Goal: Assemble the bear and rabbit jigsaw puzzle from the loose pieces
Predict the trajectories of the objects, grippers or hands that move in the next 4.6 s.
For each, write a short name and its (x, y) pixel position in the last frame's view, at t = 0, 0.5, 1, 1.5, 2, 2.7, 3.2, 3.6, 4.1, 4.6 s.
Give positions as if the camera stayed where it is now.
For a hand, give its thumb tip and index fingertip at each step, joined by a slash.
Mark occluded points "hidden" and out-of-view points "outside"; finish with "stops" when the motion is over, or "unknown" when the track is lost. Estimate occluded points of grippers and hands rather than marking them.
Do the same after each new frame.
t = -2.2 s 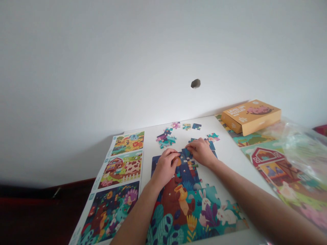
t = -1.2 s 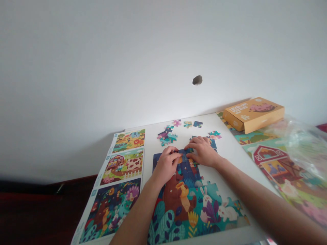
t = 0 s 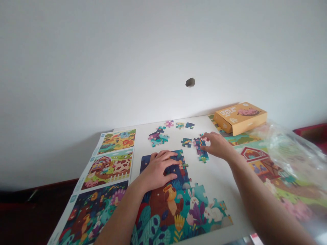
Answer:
dark blue puzzle piece with yellow marks: (186, 142) (188, 143) (187, 147) (188, 152) stops
navy edge puzzle piece: (198, 142) (198, 142) (198, 142) (198, 142) (198, 142) (198, 142) (200, 142) (197, 151) stops
right hand: (202, 145)/(201, 139) (187, 146)/(186, 139) (190, 151)/(184, 145) (188, 155)/(182, 150) (187, 154)/(183, 150) (210, 135)/(206, 134) (203, 146)/(201, 139) (199, 143)/(193, 147) (194, 143)/(190, 142) (194, 151)/(191, 148)

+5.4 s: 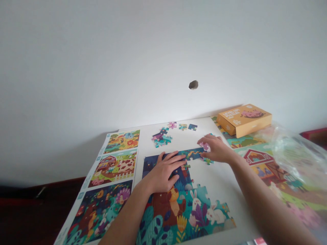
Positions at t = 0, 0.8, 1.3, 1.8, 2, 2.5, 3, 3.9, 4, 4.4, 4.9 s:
purple and green puzzle piece: (208, 161) (208, 161) (208, 161) (215, 156) (215, 156) (211, 154) (198, 160) (215, 193) (215, 192) (222, 194) (220, 185)
left hand: (176, 177)/(188, 164) (175, 176)/(188, 163) (175, 176)/(188, 163) (175, 176)/(188, 163) (175, 177)/(188, 163) (177, 177)/(190, 164) (202, 209)/(205, 188) (205, 233)/(213, 210) (204, 232)/(212, 209) (207, 229)/(212, 208) (211, 228)/(215, 209)
right hand: (204, 154)/(199, 146) (211, 152)/(205, 148) (210, 153)/(206, 150) (217, 162)/(214, 152) (217, 164)/(214, 153) (214, 157)/(211, 152) (200, 159)/(198, 155) (215, 182)/(209, 179) (215, 181)/(210, 178) (222, 181)/(217, 181) (224, 175)/(221, 174)

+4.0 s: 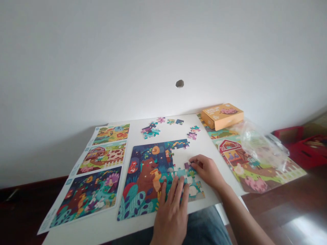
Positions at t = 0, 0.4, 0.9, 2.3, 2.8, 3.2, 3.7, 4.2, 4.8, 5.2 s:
purple and green puzzle piece: (190, 168) (196, 171) (197, 165) (199, 158) (199, 158) (199, 158) (199, 158) (199, 158) (199, 158) (199, 162)
light green and yellow puzzle piece: (171, 121) (171, 121) (171, 121) (170, 123) (201, 174) (206, 178) (204, 179) (204, 180) stops
left hand: (183, 203)/(190, 186) (185, 201)/(190, 185) (188, 200)/(192, 185) (186, 203)/(189, 183) (187, 204)/(189, 183) (186, 205)/(191, 183) (191, 204)/(198, 185) unknown
right hand: (194, 164)/(190, 163) (200, 164)/(196, 165) (201, 159)/(200, 160) (168, 123)/(170, 121) (203, 177)/(199, 174) (206, 180)/(203, 177) (206, 181)/(200, 180) (206, 181)/(201, 179) (205, 167)/(201, 157) (205, 167)/(200, 160)

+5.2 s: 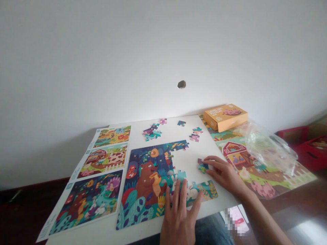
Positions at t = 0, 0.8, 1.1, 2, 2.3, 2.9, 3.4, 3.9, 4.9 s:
purple and green puzzle piece: (203, 165) (204, 174) (203, 175) (203, 175) (203, 175) (202, 176) (199, 175) stops
teal puzzle piece: hidden hidden hidden (149, 138) (149, 138) (149, 138) (149, 138) (147, 138) (184, 164)
left hand: (197, 208)/(203, 191) (196, 208)/(203, 191) (195, 209)/(202, 190) (196, 210)/(203, 190) (197, 210)/(202, 189) (194, 212)/(200, 191) (192, 213)/(192, 188) (152, 139)/(150, 133) (176, 156)/(180, 154)
right hand: (209, 170)/(203, 163) (211, 179)/(205, 173) (210, 181)/(206, 178) (210, 182)/(205, 177) (209, 182)/(204, 177) (207, 183)/(201, 178) (205, 180)/(199, 175) (182, 143)/(178, 142) (184, 165)/(181, 163)

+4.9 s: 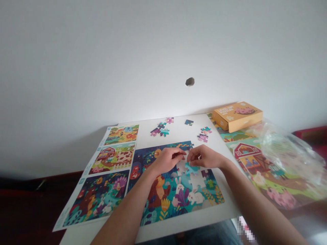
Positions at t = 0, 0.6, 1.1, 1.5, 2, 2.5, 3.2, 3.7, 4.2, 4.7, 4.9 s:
teal puzzle piece: (192, 165) (192, 175) (192, 175) (194, 176) (195, 177) (197, 175) (195, 171) (187, 150) (182, 162) (192, 145) (196, 139)
left hand: (183, 156)/(187, 155) (184, 160)/(188, 160) (185, 162)/(188, 161) (185, 161)/(189, 160) (184, 162)/(189, 160) (185, 162)/(189, 160) (184, 162)/(189, 161) (181, 153)/(184, 151) (174, 148)/(179, 147) (165, 145)/(164, 137) (167, 146)/(163, 138)
right hand: (191, 166)/(188, 164) (197, 174)/(186, 171) (198, 172)/(187, 174) (197, 172)/(189, 175) (196, 175)/(189, 176) (197, 173)/(193, 173) (192, 176)/(192, 170) (191, 150)/(188, 144) (184, 162)/(180, 160) (195, 145)/(193, 142) (201, 141)/(198, 136)

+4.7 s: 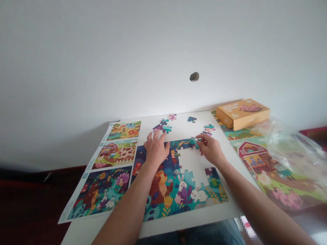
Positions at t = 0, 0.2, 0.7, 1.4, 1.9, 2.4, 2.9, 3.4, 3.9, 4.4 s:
pink and purple flower puzzle piece: (206, 133) (207, 134) (207, 135) (206, 137) (204, 136) (186, 144) (187, 149) (188, 154) (203, 138) (201, 136)
teal puzzle piece: (196, 142) (200, 136) (193, 136) stops
dark purple puzzle piece: (158, 127) (158, 127) (158, 129) (164, 131) (165, 132) stops
left hand: (168, 142)/(166, 134) (169, 142)/(166, 134) (166, 139)/(160, 132) (167, 141)/(166, 135) (167, 141)/(169, 136) (185, 151)/(186, 138) (184, 154)/(189, 140) (180, 148)/(185, 145) (170, 142)/(169, 136) (168, 141)/(168, 137)
right hand: (199, 142)/(196, 139) (204, 138)/(202, 134) (207, 138)/(207, 130) (205, 140)/(206, 134) (204, 138)/(204, 132) (190, 144)/(192, 144) (190, 146)/(190, 145) (190, 152)/(188, 151) (206, 136)/(205, 133) (207, 137)/(205, 132)

